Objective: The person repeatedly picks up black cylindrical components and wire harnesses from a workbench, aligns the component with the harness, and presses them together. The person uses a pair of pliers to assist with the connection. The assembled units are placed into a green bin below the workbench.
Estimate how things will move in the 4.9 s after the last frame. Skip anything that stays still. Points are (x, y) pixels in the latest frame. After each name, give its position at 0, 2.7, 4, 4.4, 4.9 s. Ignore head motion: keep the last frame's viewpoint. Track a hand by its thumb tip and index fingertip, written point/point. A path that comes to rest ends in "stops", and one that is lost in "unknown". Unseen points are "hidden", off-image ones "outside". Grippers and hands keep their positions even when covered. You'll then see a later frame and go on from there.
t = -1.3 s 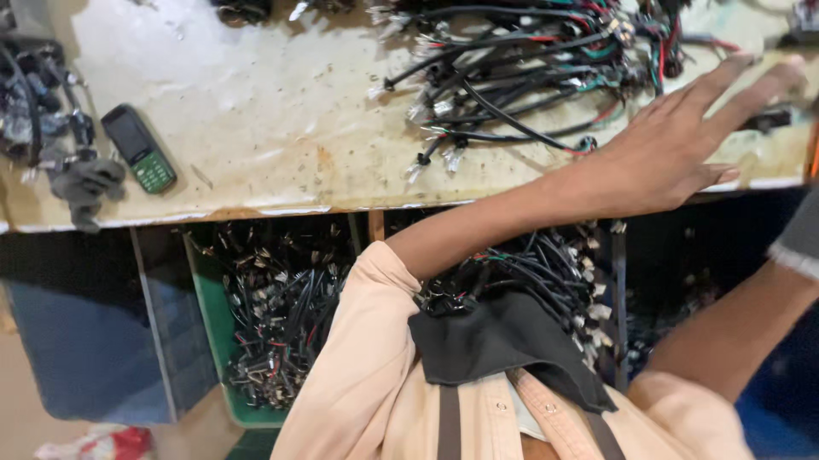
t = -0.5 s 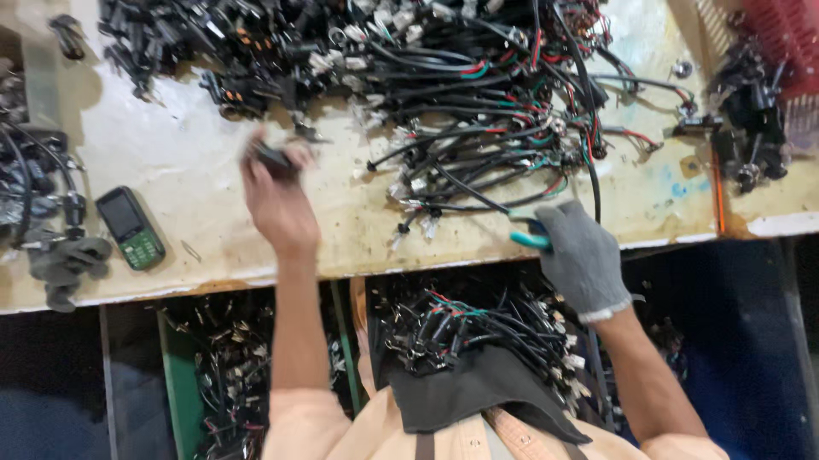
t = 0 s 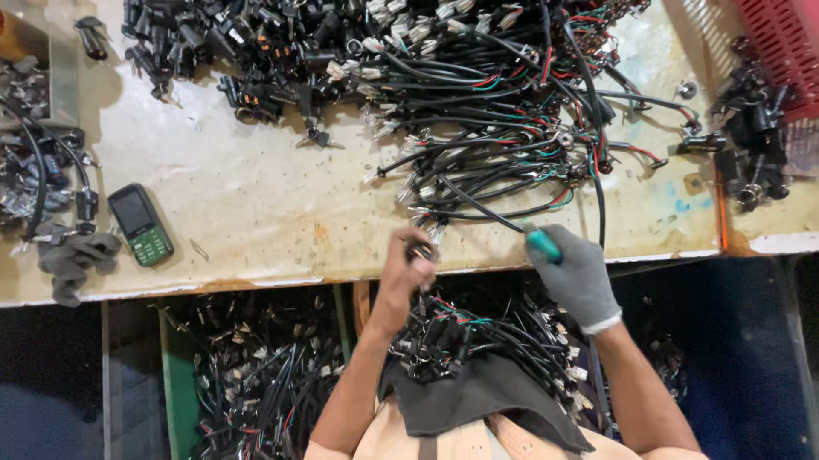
teal-handled pliers: (541, 243) (488, 220) (458, 216) (589, 183) (490, 232)
black cylindrical ignition switch: hidden hidden hidden (325, 203) (320, 229)
heap of black ignition switches: (237, 54) (256, 21) (300, 136) (304, 157) (304, 157)
bundle of black wire harnesses: (493, 109) (479, 62) (499, 136) (485, 154) (485, 154)
left hand: (423, 270)/(422, 249) outside (298, 177)/(292, 161) (341, 219)/(331, 199) (324, 237)/(316, 214)
right hand: (530, 250)/(534, 243) (485, 216)/(489, 182) (472, 204)/(467, 188) (562, 174)/(572, 170) (503, 222)/(503, 212)

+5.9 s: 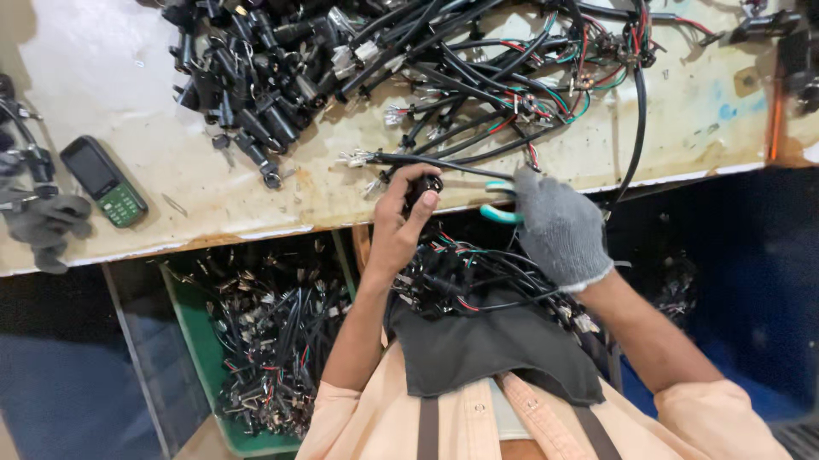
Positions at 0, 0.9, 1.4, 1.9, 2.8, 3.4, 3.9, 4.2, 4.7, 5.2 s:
teal-handled pliers: (507, 203) (512, 257) (528, 265) (632, 227) (525, 121) (529, 166) (518, 205) (485, 152) (491, 213) (494, 217)
black cylindrical ignition switch: (421, 192) (470, 248) (466, 253) (456, 272) (429, 311) (433, 319) stops
black cylindrical ignition switch: hidden hidden hidden hidden hidden (286, 104) (361, 216) (406, 236) (411, 199) (393, 196)
black wire harness: (448, 166) (414, 188) (410, 205) (406, 235) (520, 302) stops
black wire harness: hidden hidden hidden hidden hidden (455, 107) (455, 107) (454, 109) (439, 146) (445, 141)
left hand: (435, 196)/(433, 176) (479, 241)/(471, 218) (481, 250)/(480, 234) (473, 271)/(482, 249) (451, 318)/(455, 291) (310, 96)/(292, 71) (347, 218)/(365, 186) (404, 228)/(418, 226) (426, 201)/(424, 181) (399, 194)/(400, 171)
right hand: (525, 203)/(525, 168) (487, 238)/(488, 227) (490, 246)/(493, 238) (577, 249)/(580, 242) (529, 132)/(543, 114) (520, 158)/(537, 141) (504, 200)/(514, 181) (504, 158)/(493, 133) (500, 216)/(482, 191) (491, 198)/(493, 189)

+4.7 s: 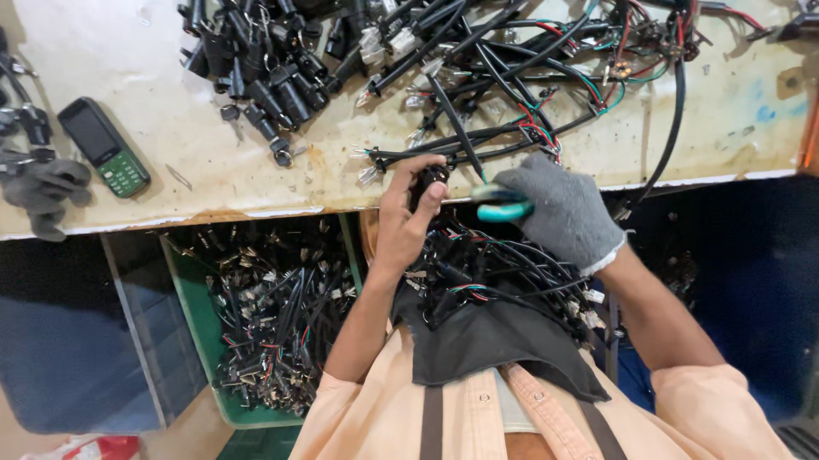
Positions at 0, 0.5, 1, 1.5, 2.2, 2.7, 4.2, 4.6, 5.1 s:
teal-handled pliers: (507, 203) (511, 209) (526, 152) (550, 207) (541, 198) (468, 250) (554, 174) (499, 142) (481, 180)
black cylindrical ignition switch: (426, 184) (407, 180) (430, 207) (447, 226) (409, 215) (411, 219) (379, 177) (381, 173) (387, 183)
black wire harness: (458, 130) (467, 126) (474, 104) (449, 139) (473, 142) (418, 198) hidden hidden hidden
black wire harness: (445, 147) (445, 147) (445, 147) (445, 147) (445, 147) (445, 147) (445, 147) (445, 147) (427, 143)
left hand: (441, 187)/(440, 166) (414, 178)/(416, 154) (434, 205)/(448, 183) (460, 228)/(461, 206) (443, 216)/(427, 178) (396, 201)/(422, 202) (398, 167)/(395, 161) (393, 160)/(397, 157) (384, 178)/(390, 162)
right hand: (516, 207)/(500, 180) (509, 189)/(514, 179) (502, 171)/(502, 123) (502, 206)/(511, 191) (468, 208)/(479, 185) (471, 239)/(467, 208) (557, 171)/(571, 146) (523, 143)/(529, 133) (497, 186)/(501, 176)

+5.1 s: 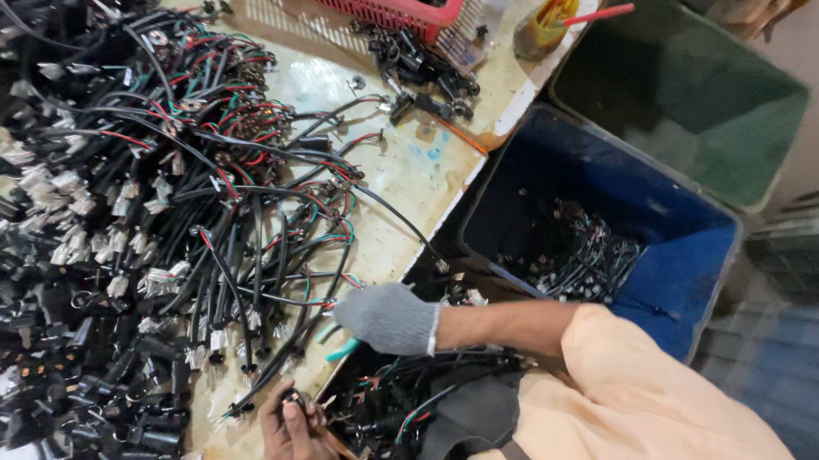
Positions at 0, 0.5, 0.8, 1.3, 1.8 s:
teal-handled pliers: (342, 340) (337, 320) (368, 421) (357, 357) (359, 295)
black cylindrical ignition switch: (294, 404) (326, 388) (342, 402) (344, 387) (345, 407)
black wire harness: (284, 358) (274, 361) (282, 376) (271, 372) (283, 385)
left hand: (286, 405)/(285, 386) (321, 392)/(324, 369) (347, 384)/(348, 365) (341, 379)/(337, 364) (334, 411)/(331, 383)
right hand: (357, 330)/(352, 323) (333, 340)/(312, 322) (361, 401)/(363, 390) (355, 372)/(345, 355) (338, 345)/(340, 337)

